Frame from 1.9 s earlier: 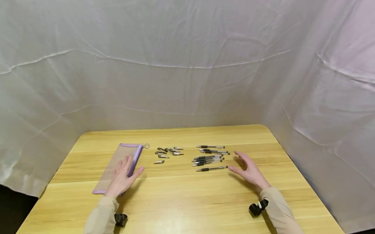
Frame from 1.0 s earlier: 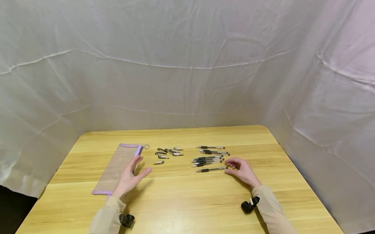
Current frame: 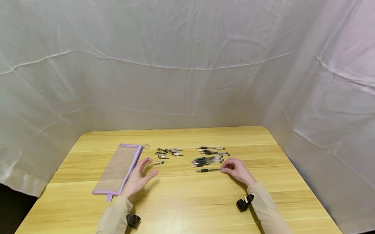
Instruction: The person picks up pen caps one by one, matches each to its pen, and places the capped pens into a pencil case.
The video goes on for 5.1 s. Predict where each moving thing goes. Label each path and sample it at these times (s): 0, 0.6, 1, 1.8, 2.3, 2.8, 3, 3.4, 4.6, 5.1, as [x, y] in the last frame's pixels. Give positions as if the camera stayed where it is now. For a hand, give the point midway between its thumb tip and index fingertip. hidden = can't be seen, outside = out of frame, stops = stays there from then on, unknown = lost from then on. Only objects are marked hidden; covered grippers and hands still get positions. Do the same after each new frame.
clear pen with black grip: [212, 170] [208, 170] [208, 170] [207, 170] [207, 170] [207, 170] [207, 171] [204, 173] [200, 175] [199, 174]
clear pen cap with black clip: [159, 163] [159, 163] [159, 163] [159, 163] [160, 164] [160, 166] [160, 168] [158, 169] [170, 173] [172, 173]
left hand: [154, 164] [157, 165] [157, 163] [160, 163] [159, 165] [160, 168] [160, 170] [160, 173] [170, 173] [173, 174]
right hand: [222, 170] [220, 170] [220, 170] [220, 170] [219, 170] [219, 171] [219, 171] [217, 173] [213, 175] [212, 175]

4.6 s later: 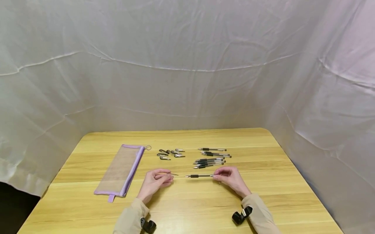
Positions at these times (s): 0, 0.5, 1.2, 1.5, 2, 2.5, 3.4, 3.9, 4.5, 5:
clear pen with black grip: [202, 176] [201, 176] [199, 176] [199, 176] [199, 175] [199, 175] [196, 176] stops
clear pen cap with black clip: [172, 174] [174, 174] [178, 175] [179, 175] [179, 175] [179, 175] [180, 176] [179, 179] stops
left hand: [171, 174] [174, 176] [177, 176] [178, 176] [178, 176] [179, 177] [181, 178] [180, 181] [181, 182] [178, 179]
right hand: [214, 176] [214, 176] [213, 176] [212, 176] [212, 176] [213, 176] [210, 177] [208, 178] [209, 179] [206, 177]

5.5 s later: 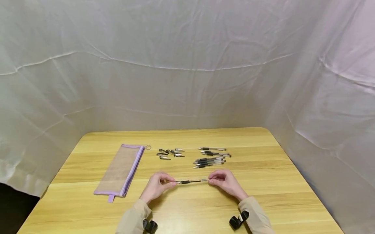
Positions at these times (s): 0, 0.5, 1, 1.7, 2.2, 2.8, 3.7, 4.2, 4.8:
right hand: [209, 180] [208, 185] [208, 186] [212, 178] [223, 164] stops

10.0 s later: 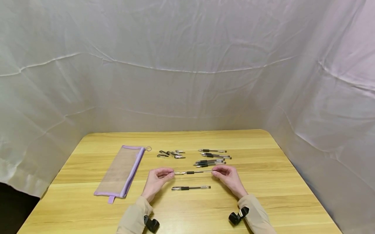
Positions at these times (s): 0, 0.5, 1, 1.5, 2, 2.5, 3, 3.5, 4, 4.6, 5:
clear pen with black grip: [198, 172] [199, 172] [197, 172] [195, 174] [194, 175] [194, 176] [193, 176] [193, 177] [193, 182] stops
clear pen cap with black clip: [178, 174] [178, 174] [179, 174] [179, 175] [178, 177] [178, 178] [177, 177] [177, 178] [177, 182] stops
left hand: [175, 173] [175, 173] [177, 174] [178, 175] [177, 176] [177, 177] [176, 176] [176, 179] [176, 183] stops
right hand: [213, 171] [214, 171] [212, 171] [211, 172] [210, 174] [209, 175] [209, 176] [209, 178] [209, 181] stops

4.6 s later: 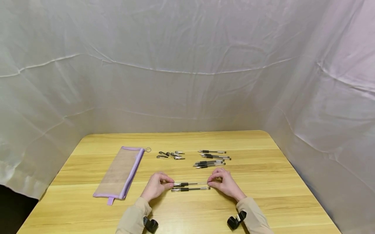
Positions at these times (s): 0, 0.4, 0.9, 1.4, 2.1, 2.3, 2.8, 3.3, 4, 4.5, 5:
left hand: [175, 185] [175, 185] [175, 181] [173, 179] [174, 179] [174, 179] [174, 179] [174, 179] [173, 179] [169, 178] [163, 172]
right hand: [208, 184] [208, 184] [214, 173] [225, 161] [226, 162] [226, 162] [225, 163] [225, 164] [223, 168] [223, 168] [220, 168]

